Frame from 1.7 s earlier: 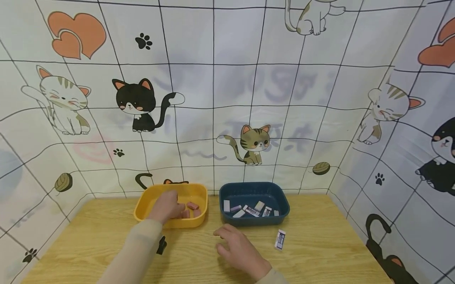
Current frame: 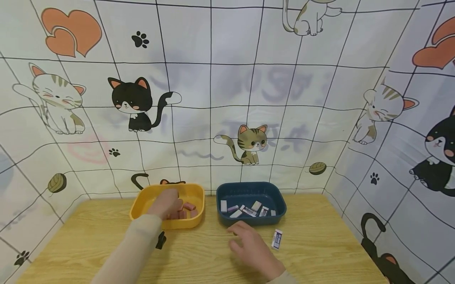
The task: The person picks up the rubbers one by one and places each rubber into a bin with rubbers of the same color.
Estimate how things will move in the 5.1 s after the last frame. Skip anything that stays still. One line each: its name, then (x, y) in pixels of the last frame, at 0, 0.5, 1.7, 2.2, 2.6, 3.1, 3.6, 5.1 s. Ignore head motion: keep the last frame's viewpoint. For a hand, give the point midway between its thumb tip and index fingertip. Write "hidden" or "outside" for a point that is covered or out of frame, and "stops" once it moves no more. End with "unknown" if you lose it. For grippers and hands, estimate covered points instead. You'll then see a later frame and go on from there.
left hand: (183, 201) (189, 203) (206, 223) (218, 231) (225, 236) (233, 242) (238, 249) (231, 242)
right hand: (231, 235) (242, 229) (263, 223) (270, 224) (273, 225) (275, 234) (275, 240) (271, 236)

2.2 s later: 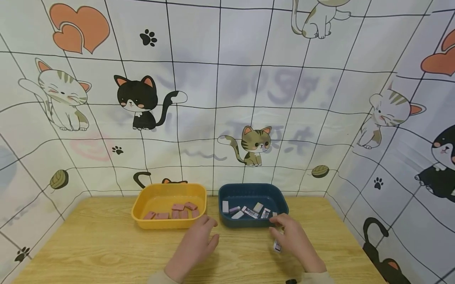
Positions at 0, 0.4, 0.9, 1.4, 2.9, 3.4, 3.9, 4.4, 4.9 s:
white eraser with blue sleeve: (277, 245) (277, 245) (279, 241) (279, 241) (274, 236) (263, 227) (251, 216) (246, 205) (240, 198)
left hand: (221, 232) (227, 237) (235, 244) (241, 251) (234, 243) (228, 240) (225, 240) (223, 231) (221, 224)
right hand: (273, 226) (275, 227) (278, 236) (277, 242) (273, 238) (263, 227) (252, 215) (248, 204) (244, 197)

